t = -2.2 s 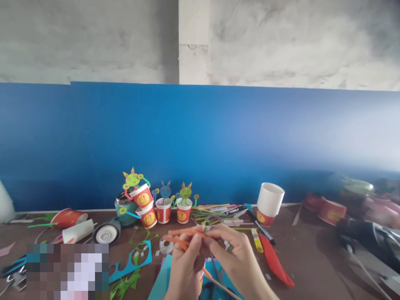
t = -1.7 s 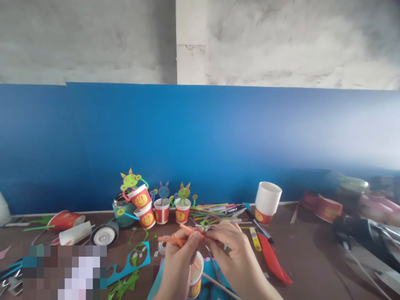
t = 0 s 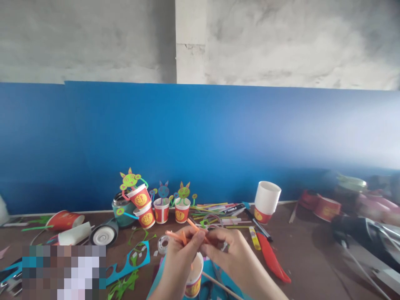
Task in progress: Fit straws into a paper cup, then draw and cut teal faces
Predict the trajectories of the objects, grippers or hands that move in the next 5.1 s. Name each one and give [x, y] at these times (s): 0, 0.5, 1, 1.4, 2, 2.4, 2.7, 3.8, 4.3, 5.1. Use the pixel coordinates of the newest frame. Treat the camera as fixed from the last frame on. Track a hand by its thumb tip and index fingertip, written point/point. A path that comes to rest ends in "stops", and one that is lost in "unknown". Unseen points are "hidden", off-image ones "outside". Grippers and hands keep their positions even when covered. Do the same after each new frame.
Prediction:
bunch of orange straws: [186, 238] [201, 246] [201, 242] [201, 246] [196, 254] [198, 251] [200, 259] hidden hidden [177, 248]
red and white paper cup: [194, 276] [194, 276] [194, 276] [194, 276] [194, 276] [194, 276] [194, 276] [194, 276] [193, 251] [180, 222]
roll of clear tape: [163, 245] [163, 245] [163, 245] [163, 245] [163, 245] [163, 245] [163, 245] hidden hidden [198, 230]
left hand: [205, 230]/[206, 236] [205, 255]/[216, 231] [209, 245]/[209, 225] [199, 222]/[205, 216] [195, 225]/[201, 224] [202, 225]/[205, 236] [209, 231]/[211, 243] unknown

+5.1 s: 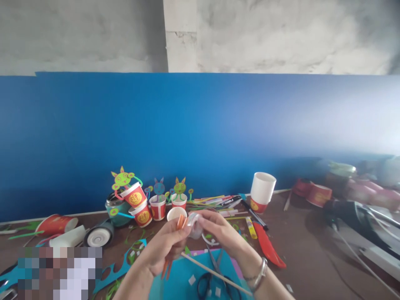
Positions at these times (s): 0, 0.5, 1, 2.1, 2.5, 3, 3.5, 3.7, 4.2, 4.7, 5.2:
bunch of orange straws: [174, 246] [177, 253] [185, 237] [175, 251] [177, 247] [181, 238] [184, 238] [178, 247] [180, 247] [183, 238] [180, 228]
roll of clear tape: [194, 226] [202, 239] [206, 240] [200, 239] [201, 240] [202, 242] [204, 244] [202, 237] [204, 241] [205, 241] [207, 229]
left hand: [191, 225]/[185, 230] [199, 232]/[191, 238] [202, 246]/[191, 248] [191, 241]/[184, 243] [196, 241]/[188, 242] [200, 243]/[192, 245] [203, 245]/[193, 247] [199, 240]/[192, 241] [201, 243]/[193, 244] [206, 241]/[197, 244] [201, 228]/[189, 233]
right hand: [199, 214]/[190, 217] [200, 244]/[194, 231] [200, 254]/[200, 244] [206, 241]/[198, 237] [197, 249]/[194, 246] [196, 252]/[191, 246] [196, 250]/[193, 252] [197, 248]/[192, 241] [197, 252]/[194, 247] [197, 251]/[193, 248] [203, 230]/[197, 226]

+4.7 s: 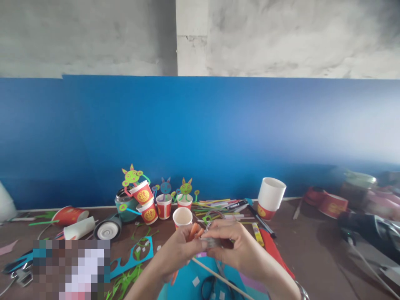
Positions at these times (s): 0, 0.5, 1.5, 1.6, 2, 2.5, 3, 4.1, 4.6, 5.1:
bunch of orange straws: [191, 238] [187, 227] [185, 246] [187, 250] [196, 252] [204, 250] [199, 228] [198, 232] [199, 249] [192, 228]
roll of clear tape: [211, 242] [213, 231] [216, 235] [217, 235] [217, 235] [219, 238] [213, 236] stops
left hand: [213, 242]/[203, 245] [208, 229]/[195, 233] [203, 222]/[201, 227] [201, 222]/[203, 229] [206, 225]/[207, 235] [217, 240]/[216, 254] [206, 228]/[202, 233] [205, 225]/[204, 237] [210, 226]/[208, 239] [208, 222]/[201, 229]
right hand: [204, 251]/[199, 248] [210, 231]/[204, 227] [214, 221]/[207, 218] [215, 215]/[210, 211] [213, 214]/[206, 208] [208, 215]/[202, 210] [209, 227]/[202, 210] [212, 225]/[206, 208] [216, 230]/[202, 218] [213, 228]/[204, 210]

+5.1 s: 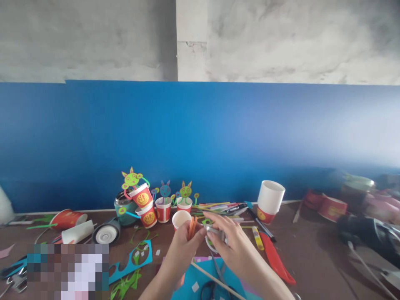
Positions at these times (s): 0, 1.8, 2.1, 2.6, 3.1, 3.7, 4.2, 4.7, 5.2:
bunch of orange straws: [191, 232] [203, 261] [197, 252] [201, 234] [200, 232] [201, 231] [202, 231] [205, 229] [206, 237]
left hand: [207, 225]/[200, 233] [215, 238]/[218, 253] [210, 230]/[208, 246] [207, 233]/[209, 237] [207, 232]/[211, 235] [203, 235]/[209, 237] [204, 234]/[209, 241] [206, 227]/[207, 239] [210, 228]/[208, 243]
right hand: [212, 232]/[203, 213] [208, 220]/[203, 219] [213, 220]/[208, 225] [207, 231]/[205, 241] [207, 231]/[207, 244] unknown

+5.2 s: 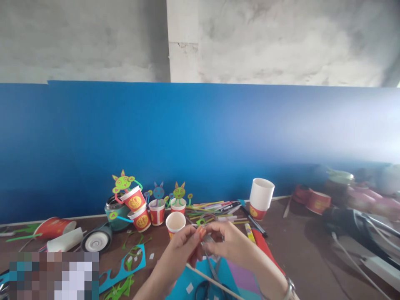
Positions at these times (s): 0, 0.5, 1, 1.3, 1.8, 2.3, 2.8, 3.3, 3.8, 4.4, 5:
bunch of orange straws: [199, 238] [201, 238] [203, 245] [201, 246] [199, 252] [195, 246] [192, 240] [188, 235] [190, 230] [205, 246] [191, 244]
roll of clear tape: [208, 243] [209, 241] [200, 231] [197, 233] [197, 232] [197, 236] [200, 236] [207, 239] [209, 241] [204, 240] [195, 235]
left hand: [202, 228]/[201, 244] [206, 232]/[202, 247] [209, 240]/[198, 248] [208, 243]/[200, 244] [208, 242]/[200, 255] [210, 252]/[204, 267] [198, 238]/[195, 251] [195, 230]/[194, 237] [195, 224]/[193, 236] [211, 242]/[207, 253] [208, 248]/[199, 241]
right hand: [203, 248]/[200, 244] [206, 254]/[200, 239] [209, 235]/[195, 220] [206, 230]/[193, 223] [208, 249]/[190, 225] [205, 245]/[190, 232] [196, 240]/[192, 227] [210, 246]/[198, 230] [217, 253]/[199, 234] [206, 255]/[195, 227] [205, 245]/[189, 224]

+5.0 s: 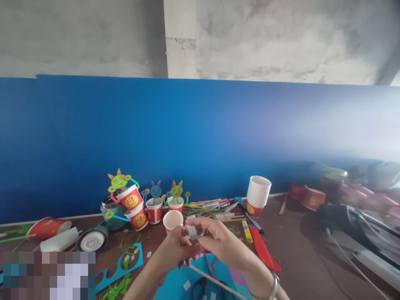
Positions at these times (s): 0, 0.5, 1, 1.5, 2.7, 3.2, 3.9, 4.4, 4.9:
bunch of orange straws: [188, 242] [184, 239] [186, 235] [189, 230] [188, 226] [183, 226] [180, 238] [178, 229] [176, 233]
roll of clear tape: [193, 232] [190, 236] [193, 238] [199, 240] [195, 232] [193, 235] [190, 231] [181, 239] [179, 244]
dark-handled scissors: [210, 283] [210, 283] [210, 283] [210, 283] [210, 283] [202, 293] [203, 280] [205, 278] [211, 267]
long pale stick: [211, 279] [211, 279] [211, 279] [211, 279] [211, 279] [195, 281] [186, 283] [164, 290] [164, 290]
left hand: [205, 245]/[196, 239] [199, 251]/[198, 255] [185, 243]/[191, 245] [195, 230]/[196, 233] [193, 223]/[193, 233] [189, 227]/[190, 224] [187, 228]/[188, 226] [177, 232]/[185, 230] [177, 235]/[182, 234]
right hand: [203, 243]/[186, 222] [192, 240]/[185, 221] [191, 244]/[184, 225] [200, 250]/[188, 230] [206, 234]/[197, 223] [211, 280]/[208, 293] [214, 275]/[203, 263] [209, 297]/[209, 265] [221, 271]/[210, 258]

